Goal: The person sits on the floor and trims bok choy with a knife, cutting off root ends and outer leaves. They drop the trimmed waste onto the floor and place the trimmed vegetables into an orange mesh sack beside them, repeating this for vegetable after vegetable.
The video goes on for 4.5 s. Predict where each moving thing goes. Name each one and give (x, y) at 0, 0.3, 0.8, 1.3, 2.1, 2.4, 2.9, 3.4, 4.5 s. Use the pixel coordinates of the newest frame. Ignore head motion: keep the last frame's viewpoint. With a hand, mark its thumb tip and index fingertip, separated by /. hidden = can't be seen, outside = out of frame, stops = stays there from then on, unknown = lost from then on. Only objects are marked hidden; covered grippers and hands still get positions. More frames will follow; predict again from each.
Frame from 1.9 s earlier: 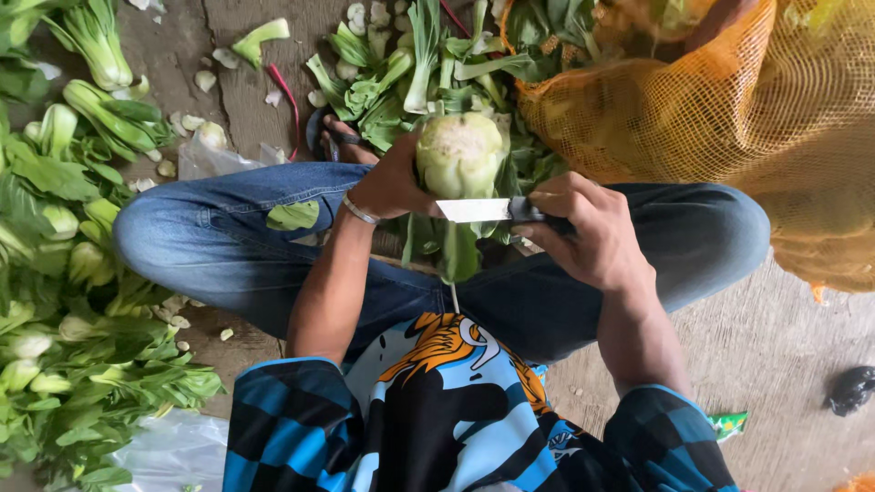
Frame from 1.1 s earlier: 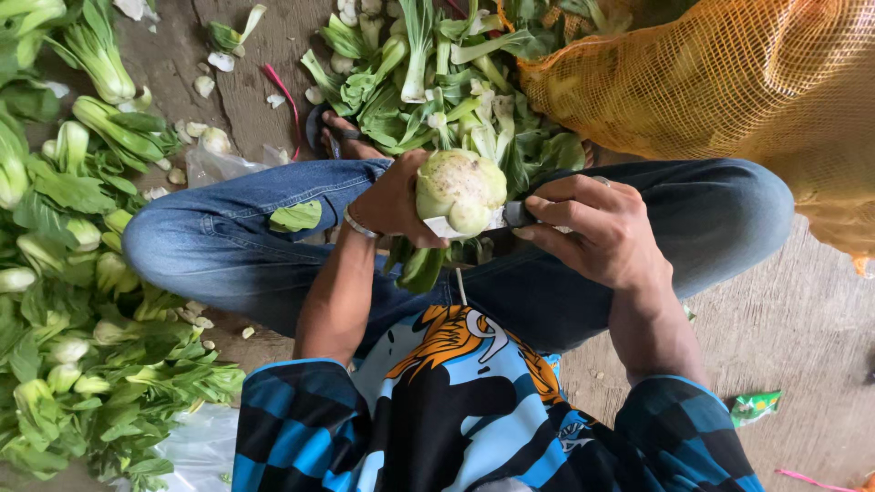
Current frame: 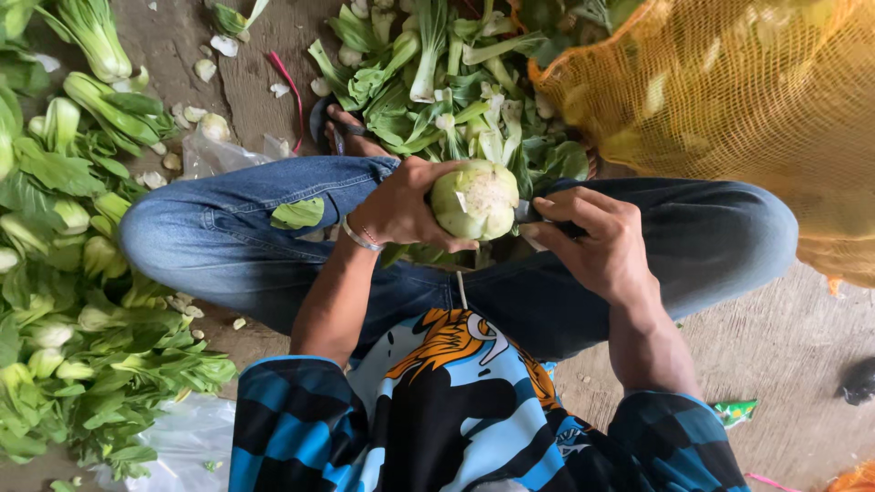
knife with black handle: (522, 210) (526, 200) (512, 194) (530, 172) (651, 117) (737, 95) (556, 197) (553, 187) (478, 267)
large bok choy: (473, 202) (477, 196) (465, 190) (440, 202) (568, 180) (636, 195) (502, 200) (412, 194) (448, 246)
bok choy outer leaf: hidden hidden hidden hidden (459, 273) (482, 212) hidden hidden hidden
left hand: (473, 247)/(487, 169) (478, 239)/(485, 151) (477, 225)/(463, 148) (446, 254)/(461, 169) (430, 170)/(452, 181) (461, 168)/(430, 119) (514, 256)/(505, 164) (407, 235)/(443, 171) (432, 288)/(456, 234)
right hand: (528, 232)/(543, 207) (529, 221)/(547, 202) (511, 214)/(529, 194) (544, 194)/(554, 179) (626, 171)/(585, 162) (727, 186)/(635, 139) (514, 235)/(530, 175) (526, 227)/(551, 168) (486, 272)/(524, 248)

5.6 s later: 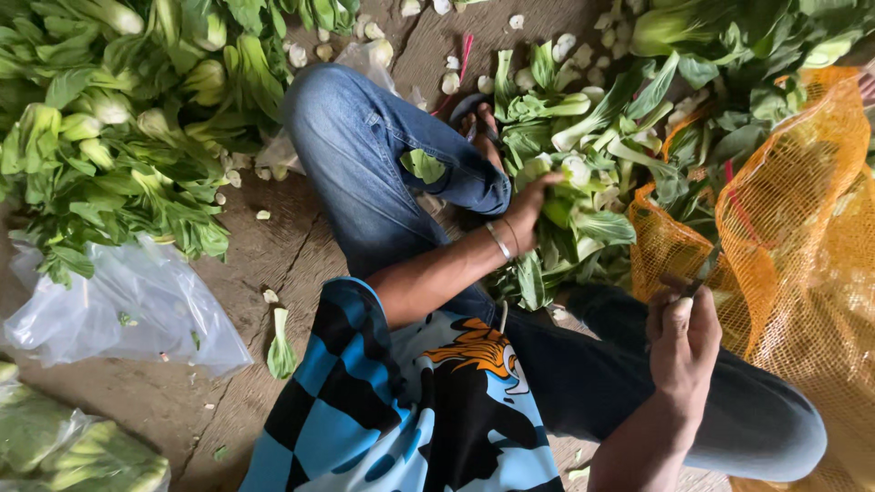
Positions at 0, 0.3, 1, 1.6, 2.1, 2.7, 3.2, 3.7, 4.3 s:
knife with black handle: (699, 277) (710, 285) (645, 305) outside outside outside (773, 467) (662, 267) (653, 266)
large bok choy: (561, 198) (402, 21) hidden hidden hidden hidden hidden hidden hidden
small bok choy: hidden hidden hidden hidden hidden hidden (572, 161) (609, 224) (610, 248)
left hand: (563, 167)/(572, 183) (378, 32)/outside (427, 188)/(432, 184) (619, 227)/(626, 218) (606, 232)/(613, 232) (615, 214)/(619, 211) (566, 175)/(567, 141) (579, 250)/(583, 215) (597, 285)/(617, 207)
right hand: (685, 297)/(667, 279) (697, 302)/(676, 279) (642, 319)/(637, 299) outside/(748, 475) outside outside outside/(730, 435) (609, 264)/(650, 251) (611, 261)/(636, 259)

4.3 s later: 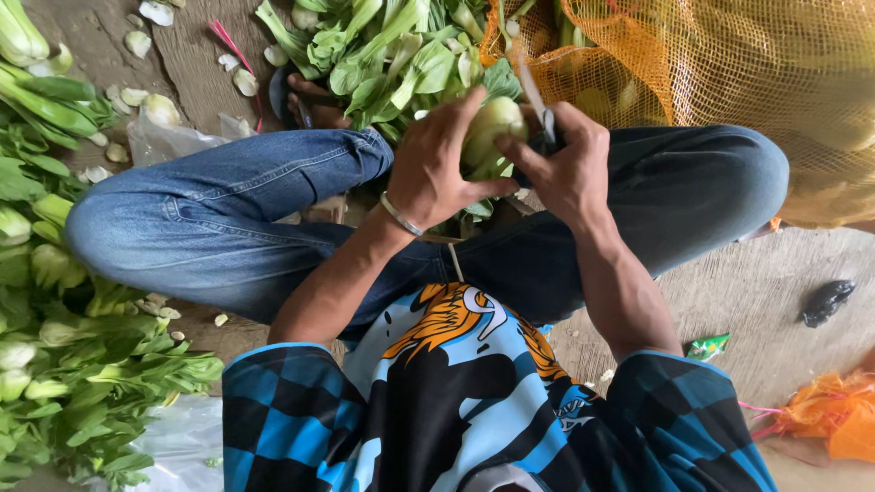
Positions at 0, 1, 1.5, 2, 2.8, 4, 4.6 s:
knife with black handle: (543, 116) (579, 134) (491, 164) (482, 170) (492, 178) (563, 143) (740, 164)
small bok choy: (492, 133) (416, 171) (453, 134) (460, 144) (461, 172) (157, 65) hidden
left hand: (506, 176)/(464, 89) (394, 164)/(463, 154) (465, 181)/(464, 117) (483, 185)/(473, 129) (468, 202)/(468, 156) (79, 114)/(109, 90) (277, 34)/(262, 18)
right hand: (501, 144)/(524, 121) (531, 151)/(543, 113) (486, 182)/(508, 146) (482, 184)/(503, 153) (494, 188)/(513, 161) (564, 154)/(556, 142) (750, 182)/(683, 169)

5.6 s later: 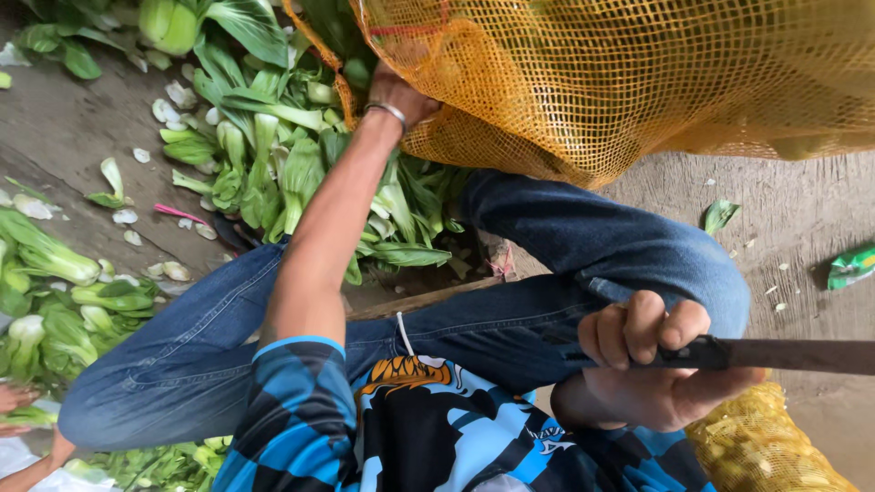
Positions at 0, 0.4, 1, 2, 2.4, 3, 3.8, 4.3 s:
knife with black handle: (731, 353) (566, 317) (323, 320) (335, 336) (334, 342) (331, 338) (366, 276) (366, 235)
round-based bok choy: hidden (297, 197) (294, 286) (316, 298) (319, 305) (328, 308) (332, 320) (340, 303)
left hand: (442, 91)/(440, 41) (336, 206)/(274, 181) (325, 290)/(260, 270) (355, 312)/(301, 281) (355, 315)/(304, 290) (365, 318)/(310, 296) (361, 321)/(305, 305) (371, 316)/(317, 283)
right hand: (764, 378)/(668, 347) (577, 343)/(513, 311) (331, 335)/(325, 307) (342, 349)/(340, 324) (343, 356)/(340, 327) (345, 351)/(344, 322) (361, 290)/(380, 261) (350, 269)/(377, 239)

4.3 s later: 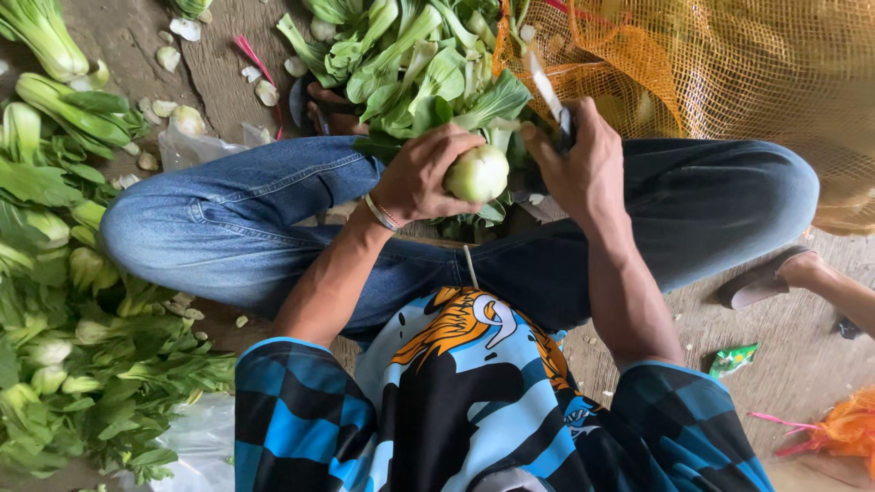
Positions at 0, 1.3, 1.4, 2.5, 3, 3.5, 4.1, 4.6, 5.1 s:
knife with black handle: (558, 109) (548, 129) (520, 155) (638, 198) (630, 201) (629, 195) (631, 182) (572, 166) (541, 133)
long leafy bok choy: hidden hidden hidden hidden hidden hidden (488, 57) (490, 146) (486, 157)
orange mesh sack of bok choy: (718, 75) (718, 75) (718, 75) (692, 112) (692, 112) (721, 96) (712, 88) stops
left hand: (489, 203)/(480, 138) (77, 144)/(44, 164) (194, 73)/(160, 66) (562, 108)/(565, 98) (581, 129)/(583, 119) (602, 120)/(601, 109) (477, 84)/(461, 1) (497, 180)/(479, 88) (509, 174)/(487, 92)
right hand: (518, 138)/(555, 122) (542, 160)/(553, 124) (530, 180)/(535, 143) (637, 216)/(645, 181) (622, 220)/(636, 180) (618, 214)/(632, 180) (614, 193)/(624, 163) (509, 203)/(553, 134) (508, 150)/(519, 136)

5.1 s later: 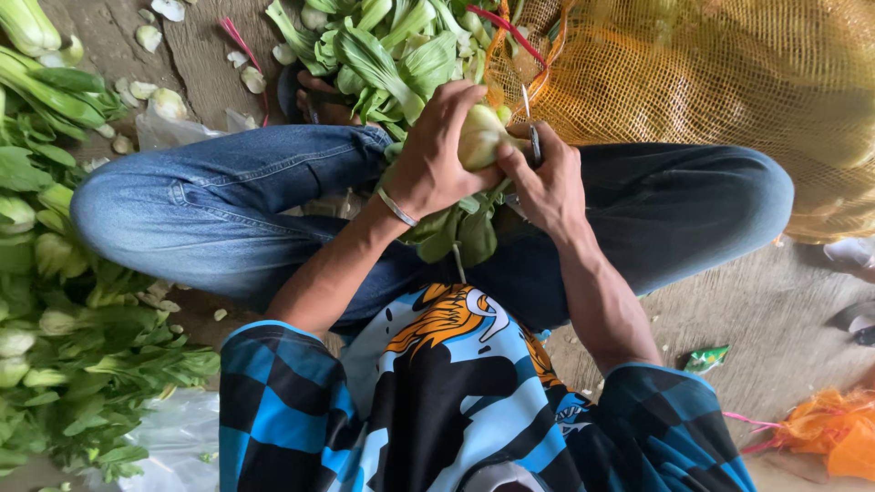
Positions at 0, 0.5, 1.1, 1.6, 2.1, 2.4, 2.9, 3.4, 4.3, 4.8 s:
knife with black handle: (532, 131) (566, 95) (536, 136) (501, 155) (510, 145) (516, 153) (515, 142) (439, 155) (485, 114) (550, 97)
long leafy bok choy: (477, 153) (426, 159) (447, 156) (464, 169) (449, 138) (352, 66) (381, 104) (407, 97) (412, 144) (410, 110)
left hand: (499, 171)/(480, 87) (420, 131)/(448, 93) (430, 166)/(450, 100) (470, 214)/(467, 127) (450, 162)/(447, 97) (400, 96)/(367, 102) (428, 120)/(343, 85) (454, 114)/(368, 66) (453, 157)/(396, 112) (435, 114)/(391, 81)
right hand: (499, 147)/(510, 134) (545, 120)/(518, 125) (492, 169)/(508, 111) (470, 208)/(487, 130) (479, 183)/(506, 159) (485, 181)/(509, 149) (506, 167)/(509, 141) (462, 180)/(476, 160) (505, 129)/(520, 126) (558, 123)/(565, 122)

